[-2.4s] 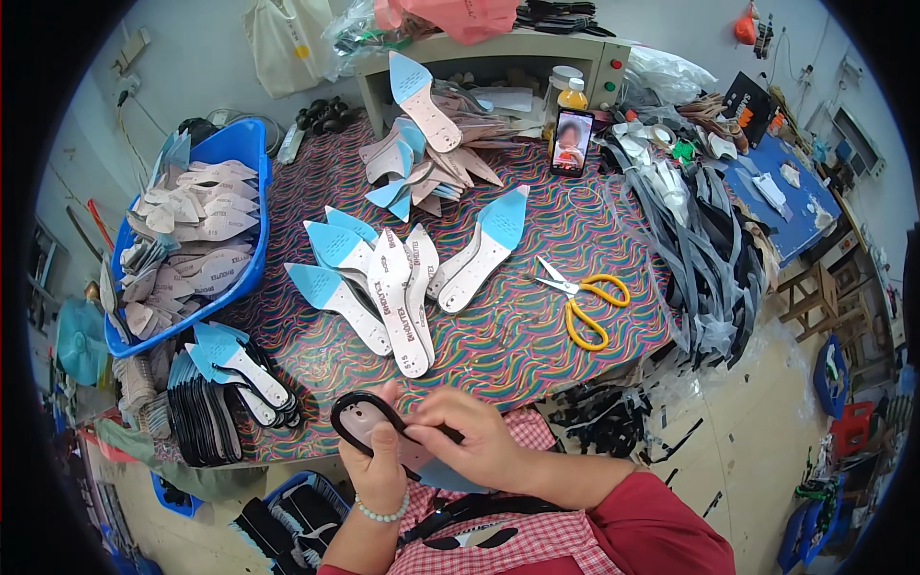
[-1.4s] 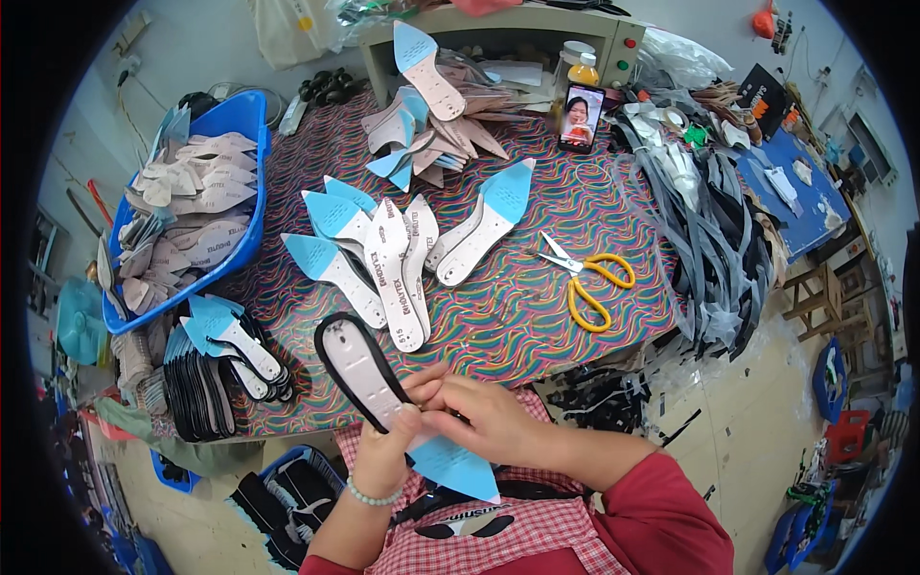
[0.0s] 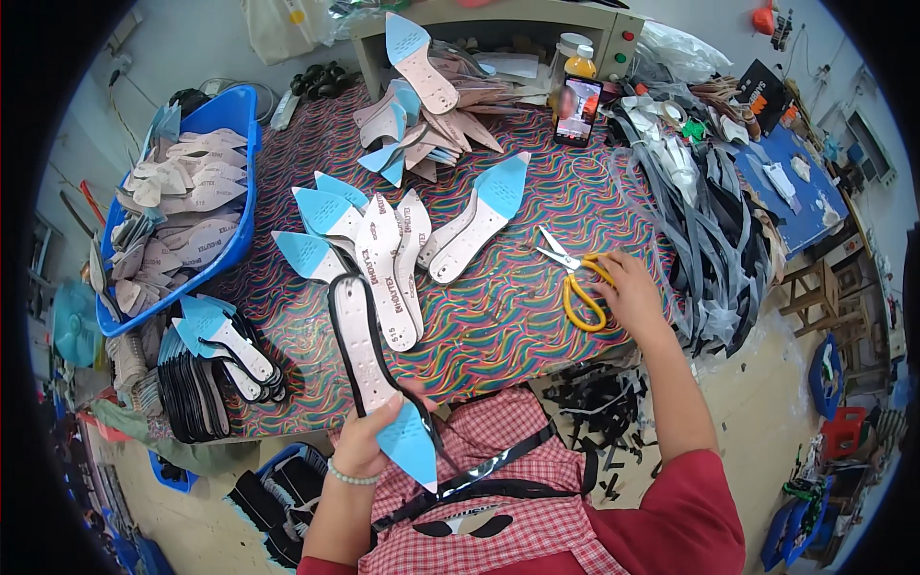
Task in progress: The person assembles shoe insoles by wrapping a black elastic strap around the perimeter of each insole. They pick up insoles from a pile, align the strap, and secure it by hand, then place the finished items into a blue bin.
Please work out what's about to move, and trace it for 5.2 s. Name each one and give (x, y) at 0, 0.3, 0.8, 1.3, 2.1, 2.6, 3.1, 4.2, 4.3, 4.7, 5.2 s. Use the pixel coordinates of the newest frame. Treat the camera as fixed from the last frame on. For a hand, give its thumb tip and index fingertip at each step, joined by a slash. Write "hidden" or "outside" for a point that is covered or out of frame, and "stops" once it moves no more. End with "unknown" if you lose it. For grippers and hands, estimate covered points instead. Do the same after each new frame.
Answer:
blue-tipped insole with black edging: (378, 385) (367, 368) (352, 391) (361, 399) (366, 370) (375, 435) (219, 370) (216, 359) stops
yellow-handled scissors: (576, 272) (574, 286) (571, 334) (519, 365) (555, 322) (580, 280) stops
short black strap piece: (446, 438) (457, 439) (431, 422) (461, 373) (459, 342) (459, 342) (458, 340) (275, 511) (287, 514) (291, 506) hidden
long black strap: hidden hidden hidden hidden hidden hidden hidden (355, 534) (355, 538) (353, 536) (313, 514)
left hand: (395, 398)/(413, 388) (388, 376)/(406, 363) (361, 378)/(382, 359) (375, 393)/(405, 378) (392, 381)/(412, 371) (266, 407)/(301, 352) (241, 453)/(236, 425) (291, 529)/(294, 502) (286, 533)/(297, 501) (302, 522)/(302, 499) (288, 518)/(291, 507)
right hand: (595, 287)/(603, 252) (586, 304)/(597, 269) (544, 341)/(561, 296) (484, 401)/(495, 334) (562, 341)/(560, 303) (437, 414)/(441, 411) (456, 353)/(458, 331) (310, 531)/(309, 517) (309, 527)/(310, 513) (315, 516)/(311, 508) (303, 482)/(307, 482)

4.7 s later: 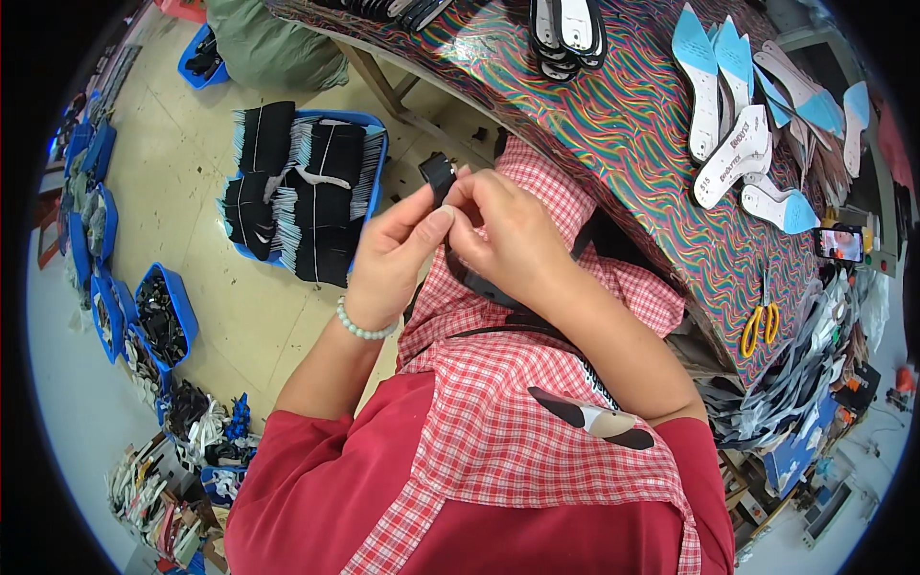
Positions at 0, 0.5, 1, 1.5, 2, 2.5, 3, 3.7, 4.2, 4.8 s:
long black strap: (482, 285) (476, 215) (614, 270) (655, 432) (668, 498) (695, 553) (787, 448) (454, 65) (887, 423) (396, 89)
left hand: (433, 207)/(451, 179) (415, 184)/(437, 175) (307, 195)/(319, 175) (340, 261)/(325, 247) (620, 391)/(637, 402) (638, 396)/(638, 382) unknown
right hand: (455, 215)/(465, 203) (540, 176)/(529, 178) (826, 339)/(839, 313) outside outside (754, 563)/(777, 563) (709, 444)/(788, 397) (633, 456)/(632, 452) (773, 410)/(838, 333) (725, 409)/(723, 403)

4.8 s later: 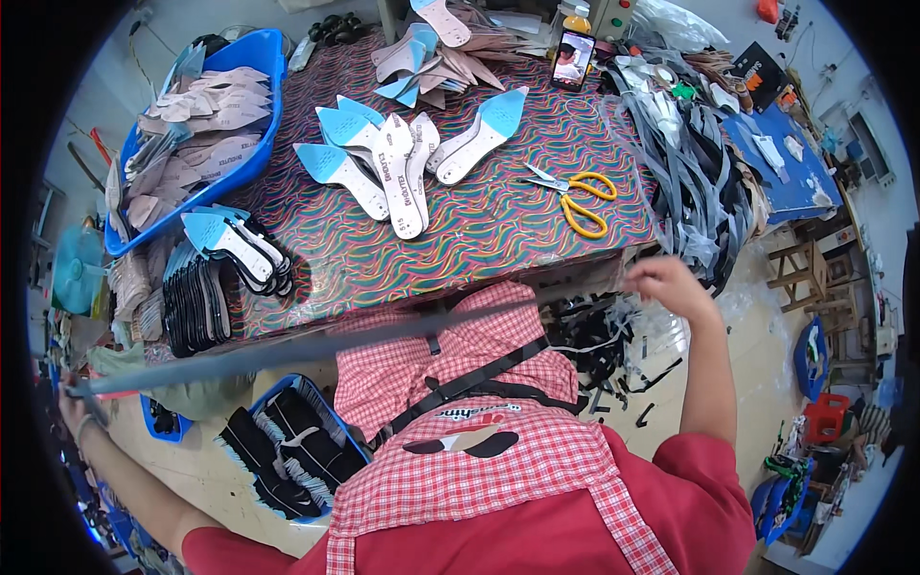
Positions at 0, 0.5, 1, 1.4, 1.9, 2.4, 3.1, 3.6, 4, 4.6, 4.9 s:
long black strap: (273, 354) (221, 362) (437, 236) (446, 241) (457, 240) (468, 227) (440, 239) (420, 259) (436, 277) (420, 302) (396, 267)
blue-tipped white insole: (395, 175) (395, 175) (395, 175) (395, 175) (408, 165) (385, 176) (321, 281) (281, 256) (369, 253) (369, 259) (333, 246)
blue-tipped white insole: (420, 158) (420, 158) (420, 158) (420, 158) (428, 144) (361, 185) (408, 166) stops
left hand: (63, 374)/(66, 371) (54, 349)/(56, 333) (448, 243)/(466, 272) (461, 259)/(458, 248) (429, 174)/(386, 134) (363, 154)/(380, 152) (344, 252)/(332, 240) (282, 246)/(287, 228) (375, 243)/(380, 239) (383, 250)/(385, 235) (338, 229)/(366, 211)
right hand: (625, 288)/(622, 285) (618, 389)/(619, 373) (435, 212)/(413, 212) (446, 202)/(432, 197) (476, 168)/(467, 160) (473, 162)/(461, 148) (444, 119)/(449, 114) (389, 198)/(372, 196) (422, 243)/(421, 237) (400, 251)/(400, 242) (396, 246)/(385, 248)

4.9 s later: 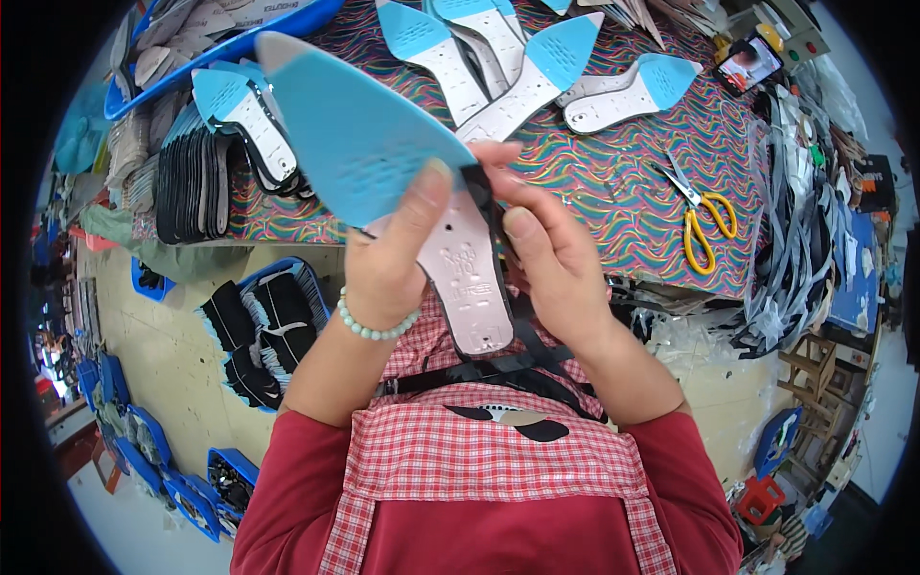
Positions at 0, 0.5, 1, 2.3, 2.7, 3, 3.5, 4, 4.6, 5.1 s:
long black strap: (503, 259) (500, 177) (531, 300) (494, 224) (520, 161) (553, 238) (540, 208) (495, 231) (500, 255) (450, 236)
blue-tipped white insole: (410, 194) (457, 144) (486, 162) (342, 180) (469, 154) (528, 259) (508, 250) (486, 234) (460, 230) (432, 208)
left hand: (432, 175)/(484, 148) (473, 137)/(486, 131) (500, 202)/(506, 180) (341, 122)/(391, 143) (460, 195)/(486, 190) (496, 272)/(502, 225) (511, 244)/(519, 220) (480, 187)/(513, 190) (478, 216)/(493, 219) (462, 236)/(484, 210)
right hand: (507, 218)/(483, 206) (495, 237)/(515, 232) (515, 207)/(526, 179) (504, 266)/(518, 201) (552, 219)/(563, 177) (561, 285)/(560, 229) (588, 243)/(589, 223) (518, 267)/(535, 256) (543, 267)/(530, 255) (494, 277)/(482, 260)

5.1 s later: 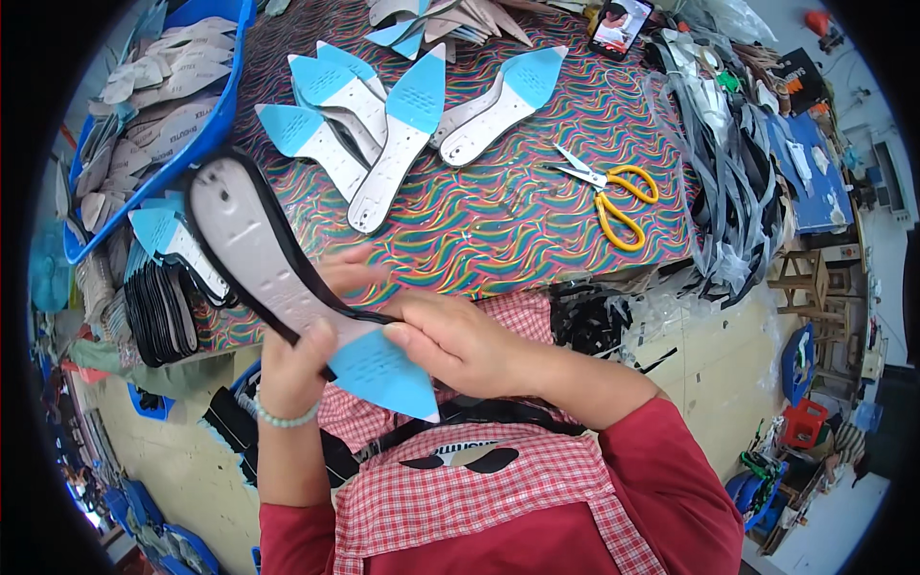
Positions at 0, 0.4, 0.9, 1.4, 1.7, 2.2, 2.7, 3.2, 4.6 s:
yellow-handled scissors: (605, 188) (605, 188) (608, 203) (507, 341) (488, 315) (599, 200) stops
long black strap: (352, 310) (372, 366) (309, 256) (422, 235) (422, 231) (454, 237) (454, 237) (454, 237) (535, 202)
blue-tipped white insole: (309, 302) (247, 348) (257, 293) (353, 249) (350, 256) (403, 246) (416, 313) (396, 277) (235, 235)
left hand: (345, 313)/(363, 283) (244, 389)/(273, 361) (246, 283)/(275, 253) (360, 229)/(397, 217) (355, 239)/(395, 229) (441, 283)/(441, 242) (332, 213)/(380, 210) (331, 232)/(326, 216) (436, 375)/(451, 383)
right hand: (393, 336)/(385, 322) (426, 345)/(402, 309) (613, 230)/(623, 190) (487, 371)/(485, 278) (471, 351)/(467, 266) (475, 285)/(486, 281) (434, 346)/(425, 369) (427, 268)/(413, 260) unknown

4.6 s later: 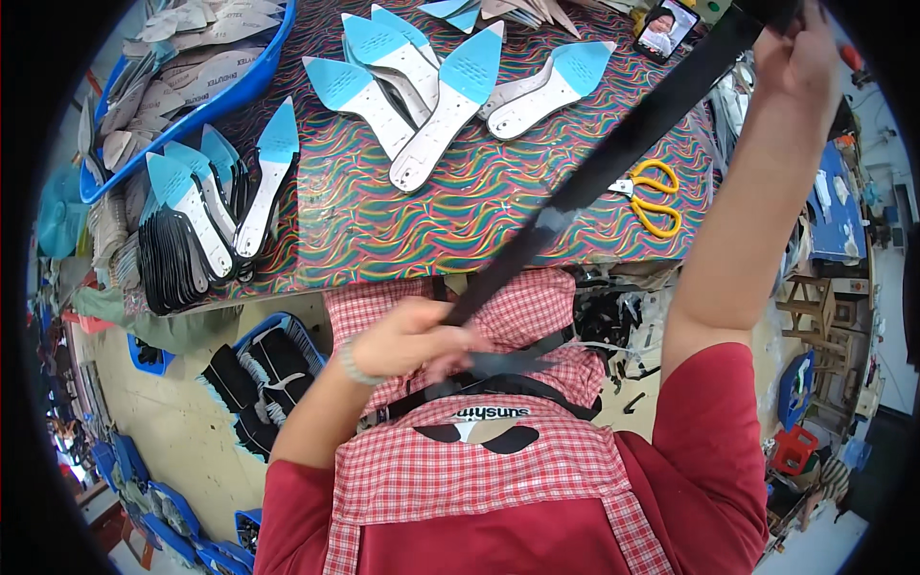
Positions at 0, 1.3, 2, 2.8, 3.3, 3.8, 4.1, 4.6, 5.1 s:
long black strap: (589, 180) (460, 274) (483, 330) (438, 245) (464, 261) (454, 254) (448, 246) (500, 213) (490, 272)
blue-tipped white insole: (451, 109) (401, 211) (410, 240) (359, 220) (406, 180) (357, 205) (331, 222) (477, 218) (498, 277)
left hand: (468, 336)/(479, 348) (422, 196)/(429, 179) (439, 243)/(424, 215) (377, 184)/(410, 162) (449, 211)/(451, 189) (408, 190)/(436, 218) (321, 182)/(366, 198) (471, 246)/(457, 222) (497, 296)/(504, 257)

